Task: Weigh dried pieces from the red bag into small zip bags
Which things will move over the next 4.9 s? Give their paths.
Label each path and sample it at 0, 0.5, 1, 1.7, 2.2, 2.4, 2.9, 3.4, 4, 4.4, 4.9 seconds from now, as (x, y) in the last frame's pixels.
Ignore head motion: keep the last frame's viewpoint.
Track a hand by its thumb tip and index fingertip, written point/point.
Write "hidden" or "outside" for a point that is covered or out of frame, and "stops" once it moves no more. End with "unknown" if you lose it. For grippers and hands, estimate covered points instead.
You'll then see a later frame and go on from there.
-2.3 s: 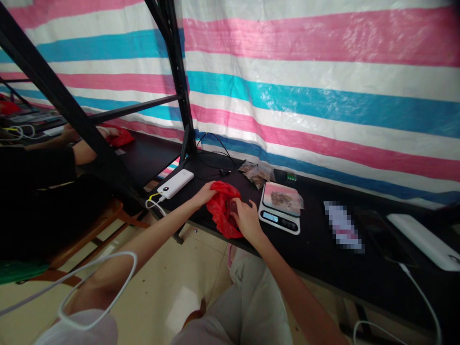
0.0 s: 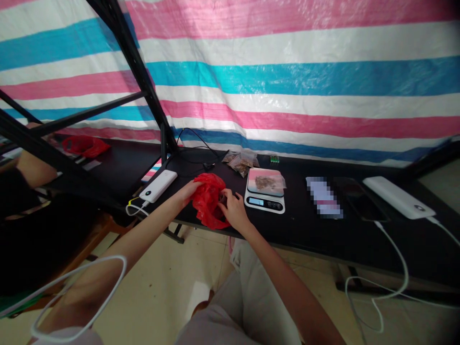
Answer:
red plastic bag: (208, 200) (206, 204) (207, 205) (204, 206) (202, 209) (201, 212) (201, 210) (200, 217) (203, 213) (203, 211) (195, 206)
left hand: (207, 183)/(210, 184) (200, 188)/(205, 187) (201, 190)/(202, 189) (196, 195)/(200, 176) (218, 199)/(227, 184) (217, 198)/(220, 191) (219, 186)/(216, 188) (219, 195)/(210, 196) (226, 190)/(216, 192) (226, 187)/(217, 190) (210, 173)/(208, 176)

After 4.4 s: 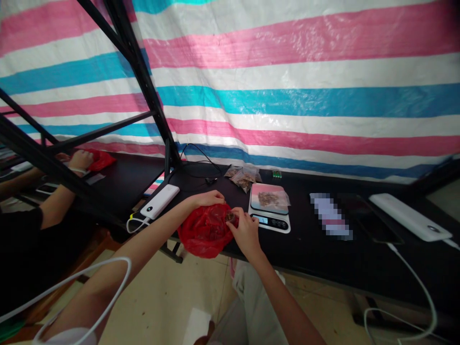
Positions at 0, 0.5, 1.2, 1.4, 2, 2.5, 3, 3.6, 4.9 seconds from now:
red plastic bag: (206, 229) (197, 223) (198, 224) (201, 223) (207, 221) (210, 219) (212, 216) (212, 214) (207, 216)
small clear plastic cup: (232, 218) (219, 215) (214, 223) (219, 220) (222, 215) (227, 216) (228, 213) (230, 216) (220, 216)
left hand: (229, 204)/(220, 207) (213, 189)/(211, 191) (199, 218)/(199, 218) (202, 213)/(209, 208) (204, 209)/(208, 206) (205, 211)/(209, 210) (210, 205)/(216, 203) (213, 204)/(215, 203) (215, 205)/(212, 207)
right hand: (230, 220)/(232, 213) (218, 220)/(218, 209) (216, 227)/(212, 220) (222, 224)/(218, 217) (225, 218)/(225, 214) (232, 216)/(229, 213) (230, 217)/(229, 210) (228, 218)/(228, 208) (219, 219)/(220, 210)

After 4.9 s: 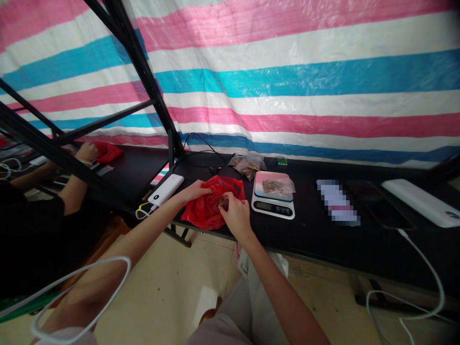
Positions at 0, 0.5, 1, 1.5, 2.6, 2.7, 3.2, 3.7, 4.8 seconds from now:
red plastic bag: (210, 203) (211, 205) (212, 207) (226, 201) (215, 206) stops
left hand: (218, 193)/(215, 194) (221, 195)/(221, 191) (217, 201)/(218, 189) (222, 197)/(226, 198) (217, 193)/(219, 196) (219, 193)/(219, 195) (223, 195)/(223, 190) (226, 198)/(221, 192) (220, 197)/(218, 193)

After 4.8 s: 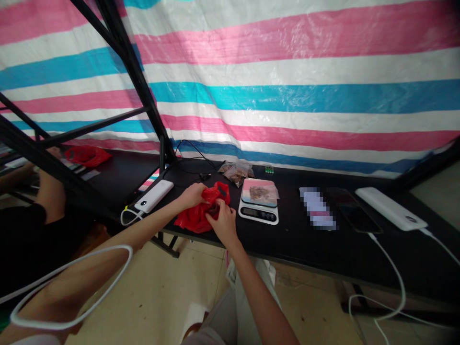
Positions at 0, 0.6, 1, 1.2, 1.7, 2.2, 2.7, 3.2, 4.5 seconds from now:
red plastic bag: (201, 211) (198, 207) (195, 205) (194, 204) (196, 205) (197, 206) (195, 204) (201, 202) (188, 199)
small clear plastic cup: (213, 211) (210, 204) (208, 205) (208, 205) (206, 208) (201, 220) (209, 217) (209, 217) (248, 223)
left hand: (208, 203)/(206, 199) (204, 198)/(201, 197) (198, 195)/(199, 191) (196, 194)/(195, 191) unknown
right hand: (209, 212)/(215, 202) (206, 202)/(207, 202) (211, 202)/(209, 202) (209, 203)/(209, 201) (205, 210)/(206, 202) (200, 227)/(197, 214) (210, 221)/(206, 211) (209, 220)/(206, 209) (246, 230)/(247, 216)

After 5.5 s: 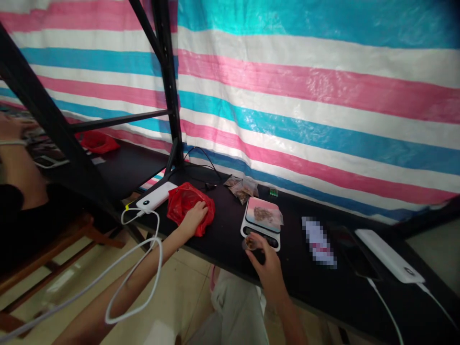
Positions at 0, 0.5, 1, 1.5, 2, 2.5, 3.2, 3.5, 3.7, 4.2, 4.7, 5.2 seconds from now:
red plastic bag: (190, 206) (185, 212) (182, 208) (183, 209) (192, 211) (196, 213) (197, 216) (196, 215) (201, 213) (204, 209) (200, 208) (200, 208)
small clear plastic cup: (250, 244) (220, 223) (219, 224) (219, 225) (221, 226) (224, 228) (223, 229) (223, 229) (223, 230) (236, 231) (300, 231) (298, 213)
left hand: (204, 213)/(209, 213) (204, 211)/(205, 212) (210, 213)/(207, 211) (220, 220)/(223, 218) (205, 218)/(211, 208) (211, 228)/(215, 210) (196, 243)/(208, 209) (198, 226)/(207, 207) (197, 235)/(206, 207) (202, 218)/(209, 203) (280, 230)/(280, 203) (284, 221)/(283, 201)
right hand: (250, 250)/(251, 235) (220, 230)/(220, 215) (219, 229)/(220, 217) (220, 230)/(221, 219) (220, 231)/(220, 219) (222, 231)/(222, 219) (222, 232)/(222, 219) (222, 231)/(222, 221) (222, 231)/(222, 226) (232, 233)/(238, 221) (293, 233)/(298, 221) (296, 218)/(294, 206)

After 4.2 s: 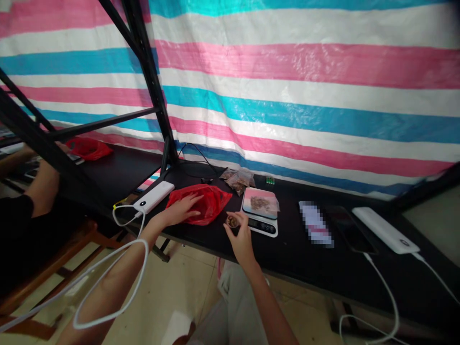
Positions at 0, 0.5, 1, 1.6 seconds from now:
small clear plastic cup: (233, 222) (295, 215) (292, 199) (280, 186)
left hand: (199, 213)/(204, 198) (276, 216)/(275, 191) (279, 208)/(278, 188) (275, 198)/(274, 183)
right hand: (229, 224)/(234, 213) (288, 219)/(293, 207) (291, 204)/(288, 192) (285, 189)/(273, 183)

